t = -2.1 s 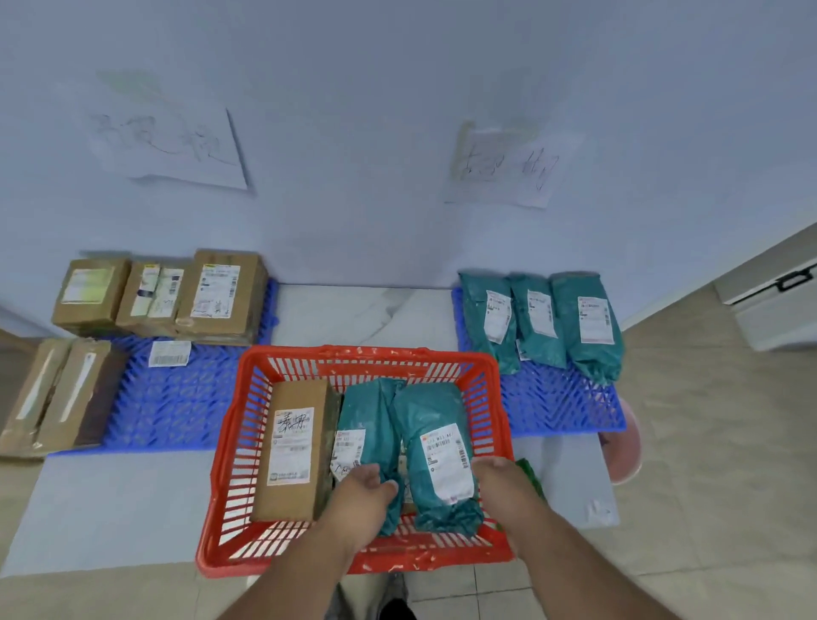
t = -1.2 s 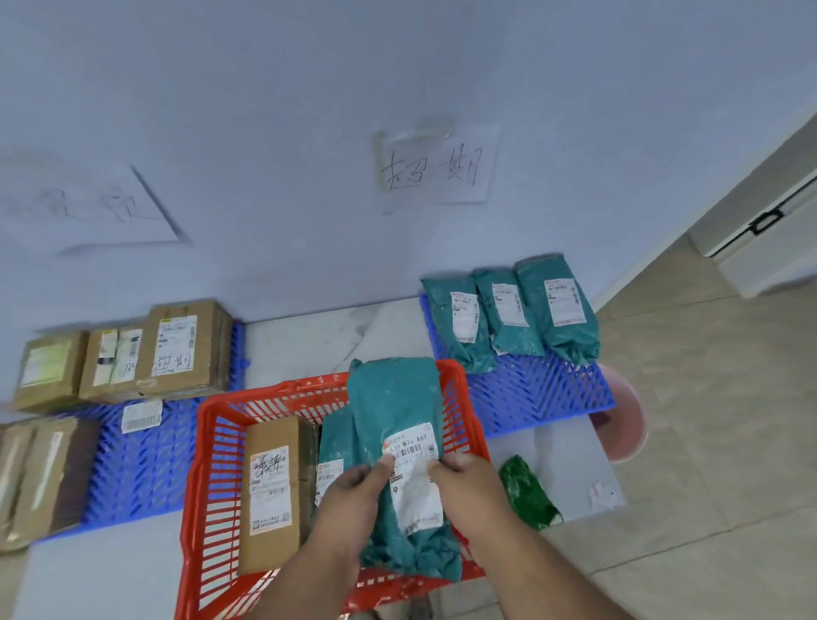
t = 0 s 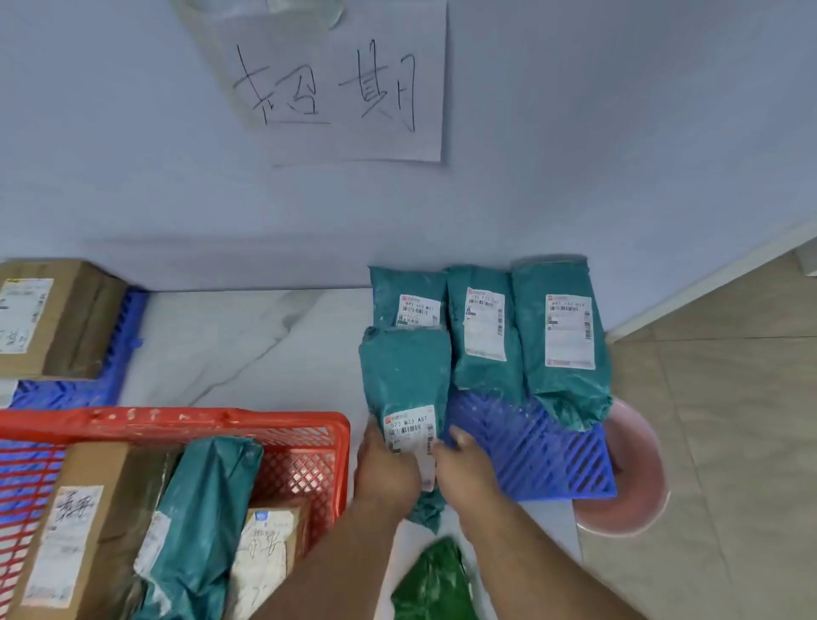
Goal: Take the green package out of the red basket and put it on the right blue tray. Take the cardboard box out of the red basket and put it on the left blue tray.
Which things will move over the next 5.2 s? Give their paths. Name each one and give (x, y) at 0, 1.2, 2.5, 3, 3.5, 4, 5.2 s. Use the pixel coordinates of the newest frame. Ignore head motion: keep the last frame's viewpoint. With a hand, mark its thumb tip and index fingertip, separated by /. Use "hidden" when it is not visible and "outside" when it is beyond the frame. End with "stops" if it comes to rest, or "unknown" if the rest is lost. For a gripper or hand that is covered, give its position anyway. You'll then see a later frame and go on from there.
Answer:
green plastic package: (198, 527) (190, 551) (221, 551) (122, 591) (513, 527) (491, 429) (503, 418)
small cardboard box: (268, 556) (268, 556) (268, 556) (268, 556) (268, 556) (268, 556) (287, 560)
left hand: (407, 459)/(396, 409) (77, 602)/(114, 568) (152, 583)/(177, 546) outside (469, 582)/(481, 534) (476, 482)/(481, 471) (251, 602)/(272, 575)
right hand: (435, 451)/(426, 429) (157, 600)/(183, 575) (220, 558)/(215, 569) (94, 598)/(53, 609) (566, 522)/(561, 552) (522, 437)/(509, 450) (308, 568)/(316, 567)

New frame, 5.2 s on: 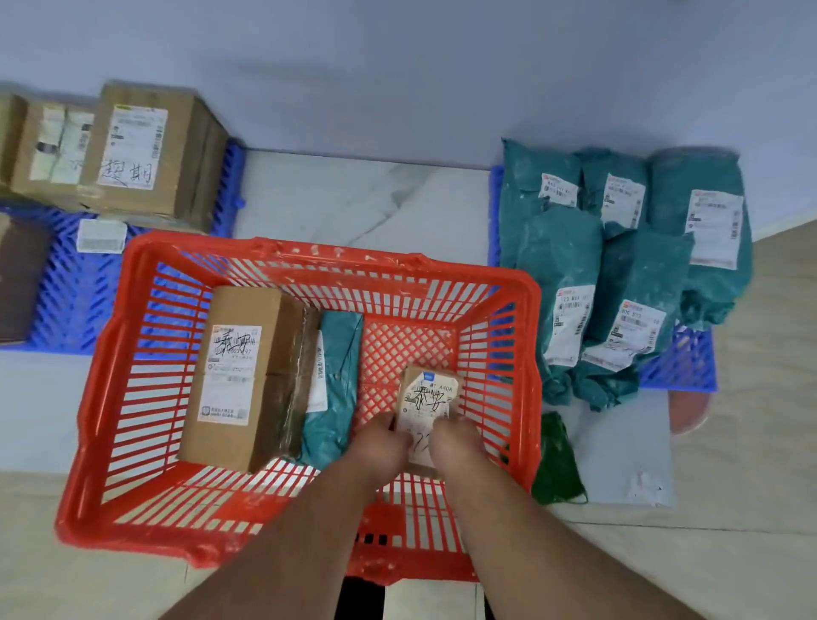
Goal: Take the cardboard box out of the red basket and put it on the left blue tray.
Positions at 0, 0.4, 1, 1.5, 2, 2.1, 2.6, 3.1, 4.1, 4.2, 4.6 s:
small cardboard box: (426, 412) (391, 409) outside outside outside outside outside (26, 287) (33, 290) stops
long cardboard box: (239, 376) (239, 376) (239, 376) (239, 376) (239, 376) (239, 376) (239, 376) (239, 376) (235, 372) (255, 372) (269, 368)
left hand: (402, 440)/(409, 423) (338, 456)/(360, 407) outside outside outside outside outside outside (78, 427)/(123, 405) (134, 426)/(176, 400) (193, 438)/(223, 398)
right hand: (440, 421)/(440, 423) (421, 420)/(403, 413) outside outside outside outside outside (26, 297)/(30, 296) (217, 431)/(192, 441) (244, 423)/(217, 440) (210, 429)/(220, 410)

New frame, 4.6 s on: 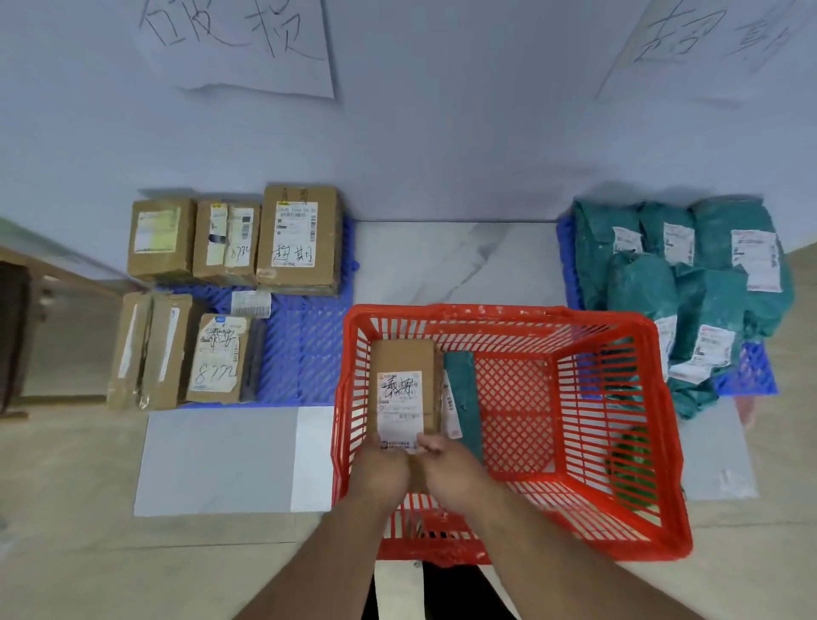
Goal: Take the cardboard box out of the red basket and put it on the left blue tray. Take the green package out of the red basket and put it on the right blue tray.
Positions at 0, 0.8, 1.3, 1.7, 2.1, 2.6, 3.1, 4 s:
green plastic package: (461, 400) (461, 400) (461, 400) (461, 400) (461, 400) (461, 400) (461, 400) (447, 420)
long cardboard box: (403, 407) (441, 419) (336, 341) (244, 361) (276, 362) (281, 352) stops
left hand: (396, 468)/(399, 434) (414, 460)/(424, 427) (270, 429)/(271, 375) (190, 414)/(211, 370) (247, 400)/(258, 372) (229, 402)/(238, 373) (419, 423)/(417, 410) (439, 437)/(436, 438)
right hand: (411, 459)/(403, 444) (480, 448)/(461, 462) (379, 388)/(369, 369) (271, 396)/(267, 367) (295, 393)/(304, 367) (243, 402)/(252, 381) (503, 450)/(497, 445) (470, 437)/(465, 441)

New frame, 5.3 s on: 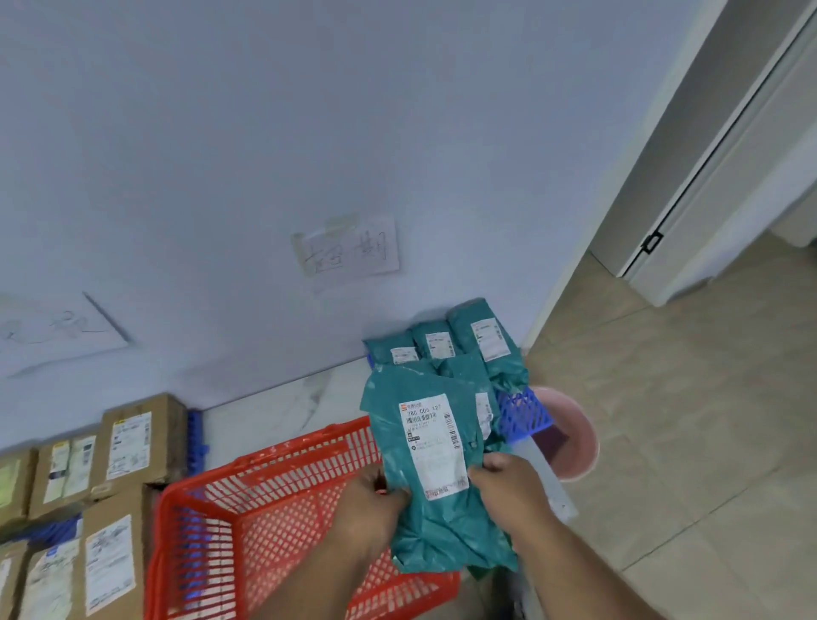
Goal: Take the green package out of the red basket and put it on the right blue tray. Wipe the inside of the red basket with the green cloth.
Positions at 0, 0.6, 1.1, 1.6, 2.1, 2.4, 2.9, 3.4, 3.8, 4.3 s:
green plastic package: (434, 463) (535, 394) (520, 396) stops
green cloth: (488, 532) (488, 532) (488, 532) (488, 532) (476, 532) (487, 523) (504, 519) (365, 568) (306, 563) (301, 422)
red plastic basket: (294, 531) (294, 531) (294, 531) (294, 531) (294, 531) (294, 531) (294, 531) (294, 531) (294, 531) (300, 550)
left hand: (407, 491)/(410, 479) (516, 399)/(519, 400) (505, 417)/(490, 408) (483, 494)/(468, 480) (492, 558)/(486, 539) (494, 542)/(481, 527) (494, 540)/(454, 519) (286, 546)/(333, 546) (245, 543)/(266, 538) (225, 495)/(208, 460)
right hand: (471, 474)/(475, 491) (566, 397)/(570, 399) (542, 396)/(533, 394) (528, 498)/(528, 492) (484, 518)/(492, 517) (493, 516)/(499, 518) (520, 512)/(498, 503) (377, 547)/(363, 528) (291, 537)/(287, 532) (293, 443)/(299, 413)

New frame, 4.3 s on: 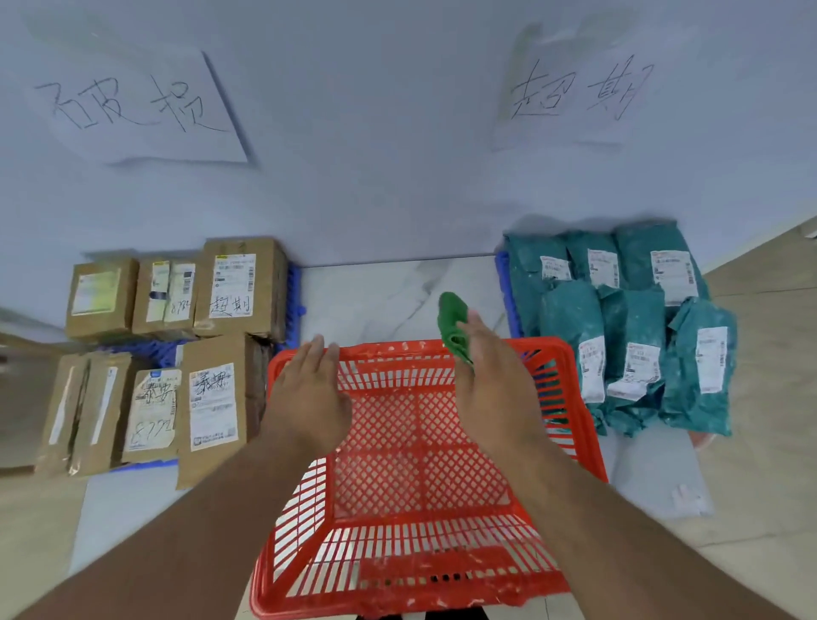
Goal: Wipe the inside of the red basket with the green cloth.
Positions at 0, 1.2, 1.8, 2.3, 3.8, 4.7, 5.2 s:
green cloth: (454, 325) (417, 351) (444, 423) (435, 372) (445, 381) (479, 511) (481, 583)
red plastic basket: (421, 467) (430, 472) (431, 473) (432, 470) (430, 469) (433, 447) (430, 440)
left hand: (350, 385)/(331, 336) (353, 392)/(336, 329) (340, 392)/(325, 340) (343, 393)/(328, 335) (342, 397)/(332, 341) (351, 595)/(347, 560) (355, 606)/(347, 595)
right hand: (454, 354)/(462, 315) (398, 395)/(386, 355) (459, 416)/(454, 404) (438, 369)/(436, 369) (449, 375)/(441, 372) (489, 499)/(470, 500) outside

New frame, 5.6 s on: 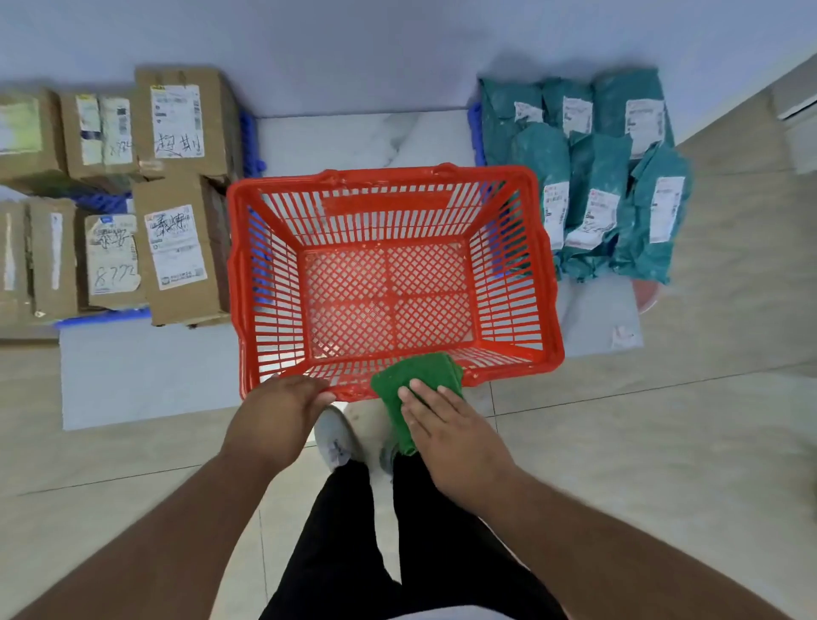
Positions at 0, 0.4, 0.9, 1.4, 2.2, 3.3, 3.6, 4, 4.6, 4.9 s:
green cloth: (416, 390) (408, 387) (494, 388) (436, 359) (396, 357) (363, 345) (477, 339) (599, 277) (565, 279) (551, 280)
left hand: (332, 389)/(327, 387) (331, 388)/(323, 395) (342, 394)/(328, 394) (348, 394)/(334, 383) (348, 391)/(319, 362) (340, 382)/(305, 329) (282, 357)/(271, 322) (269, 322)/(250, 308) (235, 291)/(249, 303) (234, 294)/(256, 302)
right hand: (429, 447)/(420, 418) (381, 438)/(387, 402) (507, 381)/(484, 373) (443, 355)/(446, 359) (405, 358)/(407, 367) (377, 331)/(367, 338) (509, 314)/(488, 305) (624, 259)/(610, 256) (572, 242)/(550, 266) (550, 256)/(549, 265)

